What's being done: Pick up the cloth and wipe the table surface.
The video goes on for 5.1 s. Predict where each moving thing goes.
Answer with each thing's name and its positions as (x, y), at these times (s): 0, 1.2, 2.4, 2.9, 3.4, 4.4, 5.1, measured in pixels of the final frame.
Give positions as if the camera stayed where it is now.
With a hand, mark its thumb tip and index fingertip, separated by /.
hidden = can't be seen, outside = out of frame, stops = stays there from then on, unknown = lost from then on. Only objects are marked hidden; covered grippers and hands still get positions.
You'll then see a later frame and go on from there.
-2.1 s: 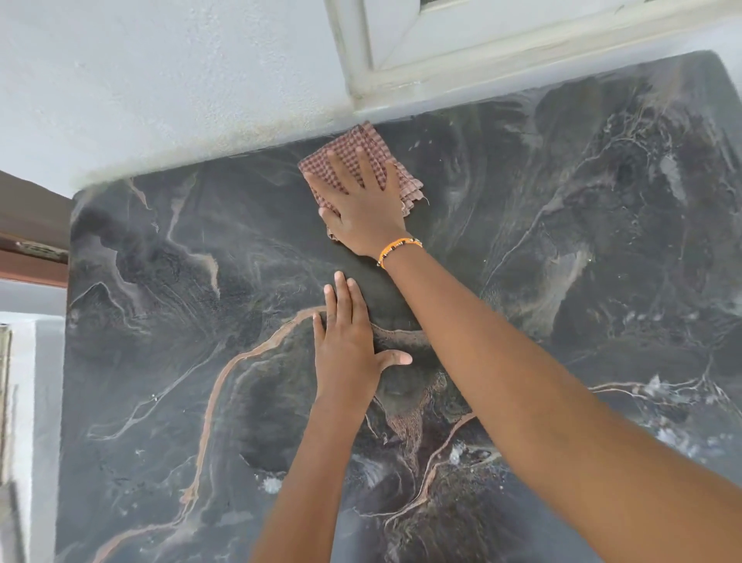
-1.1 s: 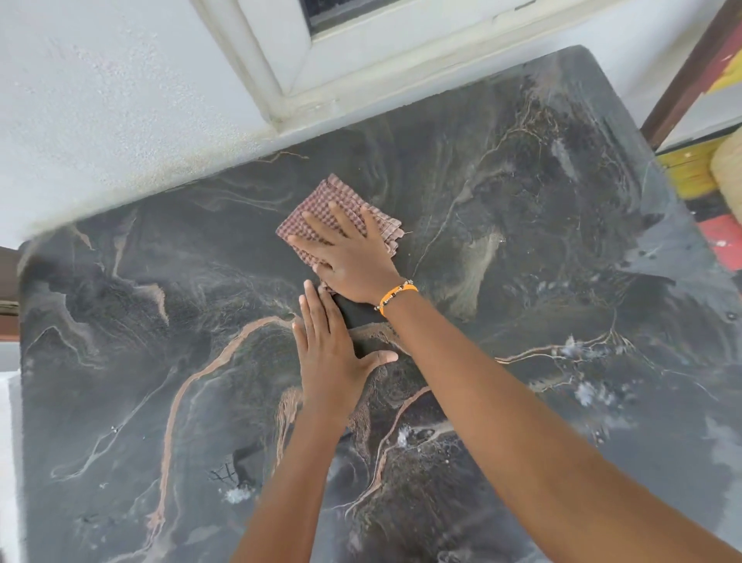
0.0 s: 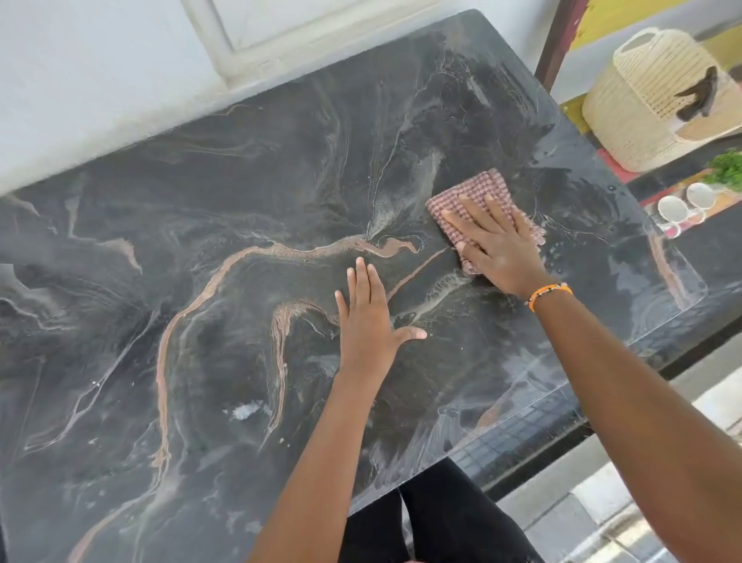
red checkered cloth: (483, 218) (574, 187) (479, 65) (442, 79) (472, 30) (535, 151) (569, 198)
left hand: (429, 326)/(366, 260) (502, 243)/(440, 186) (502, 175)/(435, 129) (493, 174)/(430, 128) (492, 171)/(427, 127) (500, 260)/(425, 218) (534, 356)/(456, 291)
right hand: (463, 241)/(450, 208) (535, 200)/(542, 165) (459, 87)/(445, 62) (421, 108)/(406, 79) (447, 45)/(442, 18) (500, 169)/(501, 135) (542, 221)/(537, 186)

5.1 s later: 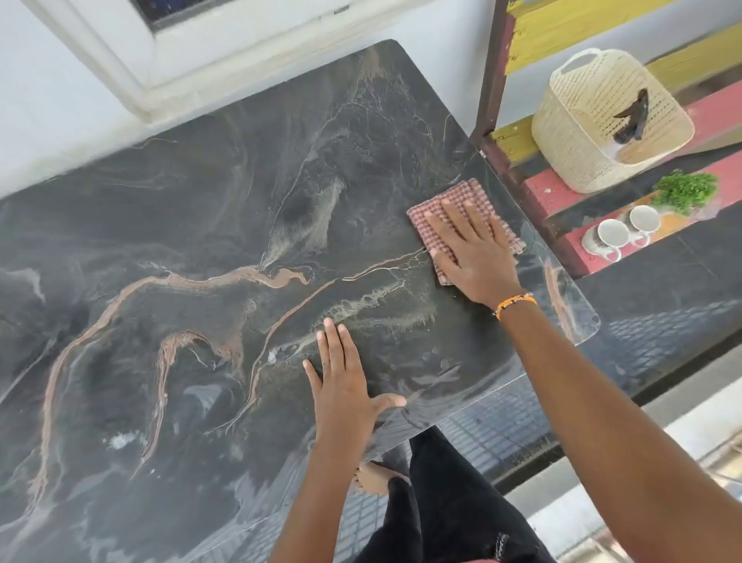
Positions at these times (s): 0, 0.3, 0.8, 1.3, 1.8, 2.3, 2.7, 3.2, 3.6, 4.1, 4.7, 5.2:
red checkered cloth: (464, 229) (508, 265) (455, 316) (553, 322) (356, 400) (426, 326) (301, 278) (297, 366) (238, 344) (172, 360) (130, 359) (89, 404)
left hand: (409, 391)/(334, 323) (410, 391)/(336, 321) (439, 448)/(364, 353) (418, 435)/(369, 353) (354, 493)/(281, 406) (316, 488)/(239, 423) (311, 483)/(234, 424) (305, 490)/(210, 444) (257, 504)/(150, 470) (254, 498)/(143, 469) (140, 528)/(21, 543) (119, 533)/(6, 544)
right hand: (437, 251)/(434, 216) (473, 274)/(484, 238) (433, 345)/(419, 306) (520, 340)/(524, 298) (330, 440)/(315, 397) (394, 344)/(394, 302) (272, 304)/(270, 263) (297, 414)/(264, 382) (217, 385)/(206, 343) (180, 401)/(139, 383) (112, 396)/(93, 358) (109, 436)/(55, 427)

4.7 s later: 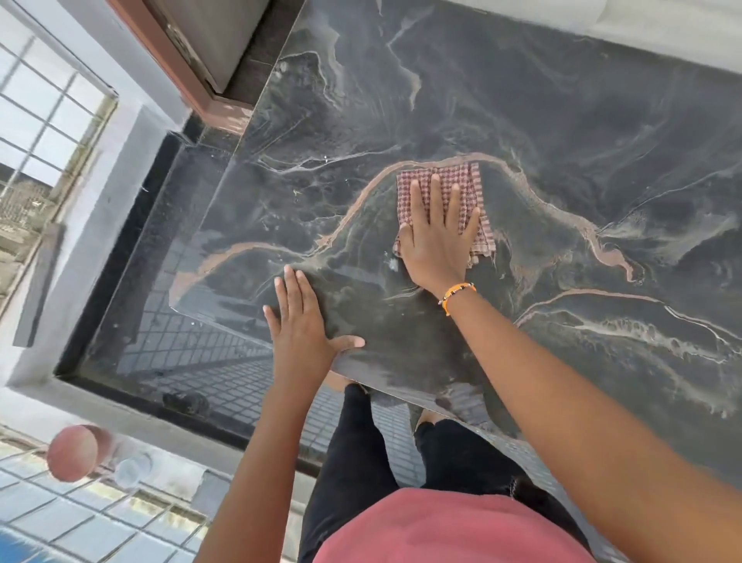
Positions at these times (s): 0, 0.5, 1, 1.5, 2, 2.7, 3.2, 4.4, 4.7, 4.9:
red checkered cloth: (443, 211) (396, 218) (341, 161) (279, 144) (269, 197) (208, 280) (343, 323) (519, 373) (485, 392) (379, 334)
left hand: (370, 337)/(295, 271) (355, 326)/(283, 262) (284, 303)/(220, 242) (273, 299)/(203, 239) (219, 318)/(164, 258) (211, 337)/(183, 295) (191, 346)/(165, 291) (321, 373)/(334, 338) (323, 363)/(340, 341) (303, 359)/(313, 318)
right hand: (408, 226)/(418, 186) (385, 252)/(362, 213) (310, 177)/(317, 139) (274, 176)/(250, 151) (244, 232)/(240, 188) (203, 324)/(168, 289) (308, 342)/(323, 294) (485, 384)/(493, 338) (442, 380)/(479, 351) (334, 343)/(357, 303)

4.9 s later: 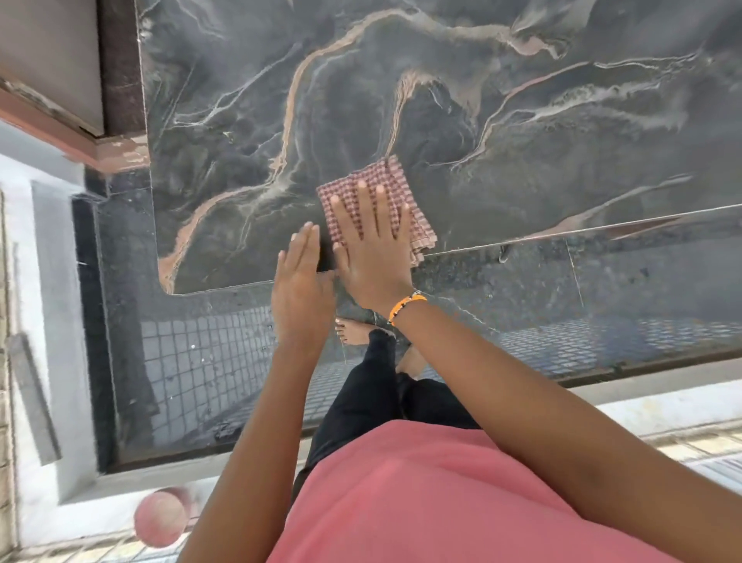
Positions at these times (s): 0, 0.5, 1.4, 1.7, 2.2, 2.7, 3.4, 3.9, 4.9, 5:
red checkered cloth: (376, 215) (450, 217) (509, 190) (632, 172) outside outside outside outside outside outside
left hand: (321, 271)/(310, 229) (368, 271)/(358, 227) (472, 253)/(460, 194) (576, 231)/(581, 160) (703, 216)/(729, 140) (708, 156)/(722, 142) outside outside outside outside
right hand: (340, 244)/(341, 199) (436, 251)/(412, 218) (476, 220)/(471, 182) (587, 191)/(590, 159) outside (720, 185)/(731, 150) outside outside outside outside

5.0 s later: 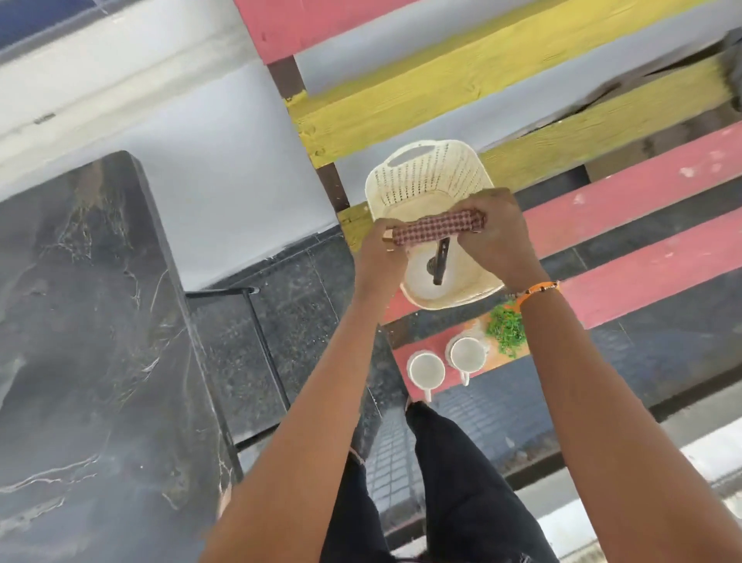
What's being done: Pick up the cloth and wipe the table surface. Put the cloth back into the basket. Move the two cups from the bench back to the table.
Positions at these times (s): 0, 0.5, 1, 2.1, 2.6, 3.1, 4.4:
red checkered cloth: (436, 228) (429, 206) (423, 218) (421, 236) stops
white ceramic cup: (425, 370) (425, 370) (425, 370) (427, 365) (364, 387) outside outside
white ceramic cup: (466, 354) (466, 354) (466, 354) (469, 352) (415, 372) outside outside
left hand: (403, 248)/(407, 228) (414, 224)/(419, 210) (417, 233)/(417, 231) (428, 389)/(436, 394) (360, 403)/(373, 418) outside outside
right hand: (463, 233)/(449, 214) (459, 211)/(446, 187) (458, 231)/(439, 216) (467, 372)/(462, 384) (417, 382)/(411, 403) (108, 552)/outside outside

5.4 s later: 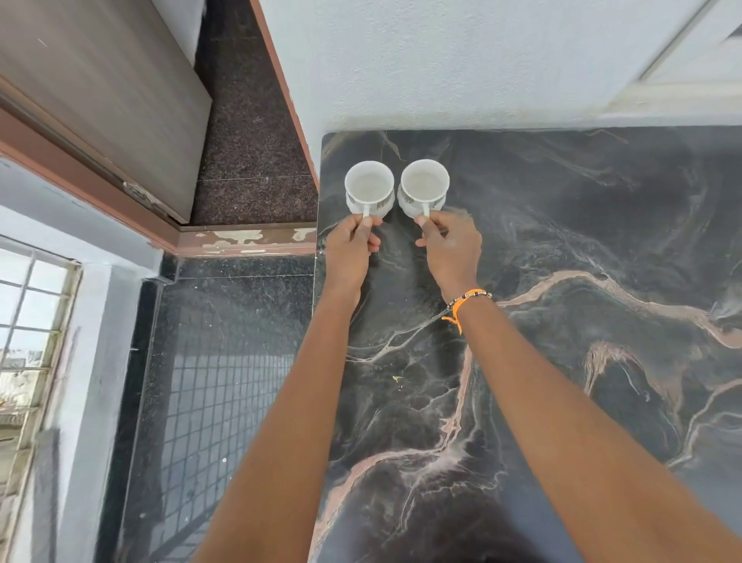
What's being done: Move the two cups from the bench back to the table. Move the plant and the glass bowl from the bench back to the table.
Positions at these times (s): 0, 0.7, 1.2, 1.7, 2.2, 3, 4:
white ceramic cup: (370, 189) (343, 190) stops
white ceramic cup: (423, 187) (480, 212) hidden hidden hidden hidden hidden
left hand: (365, 219)/(380, 223) (533, 301)/(550, 302) outside outside outside outside outside
right hand: (422, 216)/(415, 228) (611, 294)/(602, 296) outside outside outside outside outside

